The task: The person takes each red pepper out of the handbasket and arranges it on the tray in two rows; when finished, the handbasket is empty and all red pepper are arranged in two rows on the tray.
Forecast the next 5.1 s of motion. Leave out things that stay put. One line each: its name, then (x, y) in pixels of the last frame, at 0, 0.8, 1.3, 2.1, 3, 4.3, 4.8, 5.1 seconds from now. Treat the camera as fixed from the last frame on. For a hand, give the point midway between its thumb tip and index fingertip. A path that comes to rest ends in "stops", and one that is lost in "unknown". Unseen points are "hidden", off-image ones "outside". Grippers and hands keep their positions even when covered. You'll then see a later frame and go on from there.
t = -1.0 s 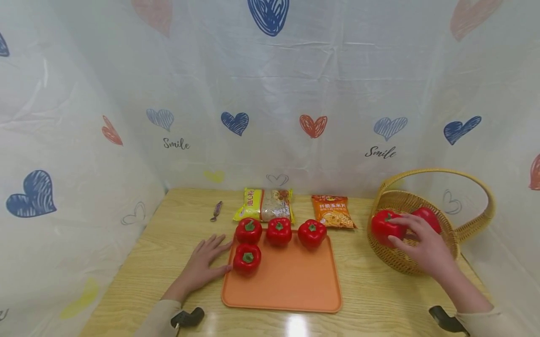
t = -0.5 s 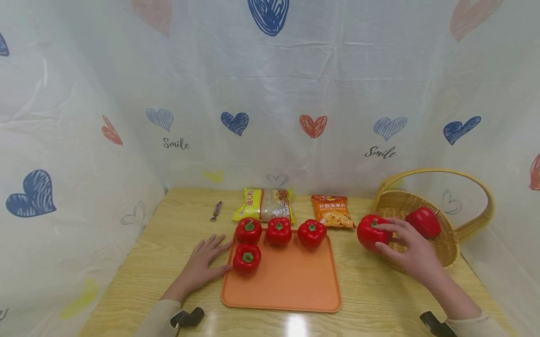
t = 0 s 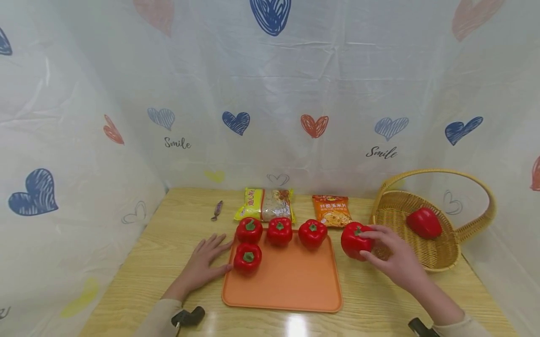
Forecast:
red bell pepper: (357, 241) (320, 254) (296, 256) (281, 257) stops
right hand: (360, 249) (322, 261) (298, 266) (284, 267) (286, 268) (332, 263) (357, 250) (370, 241)

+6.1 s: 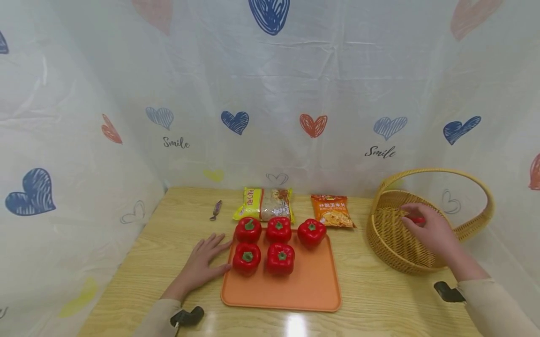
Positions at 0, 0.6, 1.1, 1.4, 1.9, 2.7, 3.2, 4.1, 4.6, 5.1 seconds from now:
right hand: (403, 215) (411, 207) (416, 202) (417, 203) (415, 212) (414, 220) (414, 221) (411, 221) (412, 225) (410, 229)

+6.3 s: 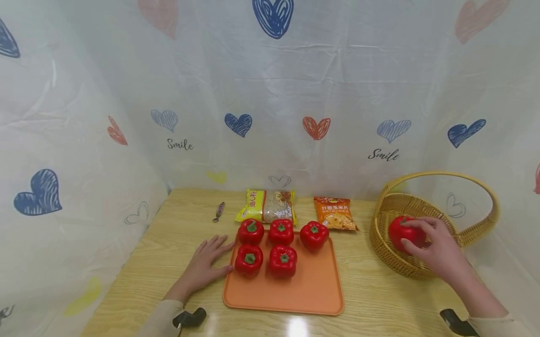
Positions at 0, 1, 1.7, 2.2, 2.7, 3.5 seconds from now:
red bell pepper: (407, 235) (389, 237) (369, 246) (351, 253) (333, 260) (319, 264)
right hand: (404, 237) (390, 243) (370, 255) (351, 263) (333, 270) (319, 276)

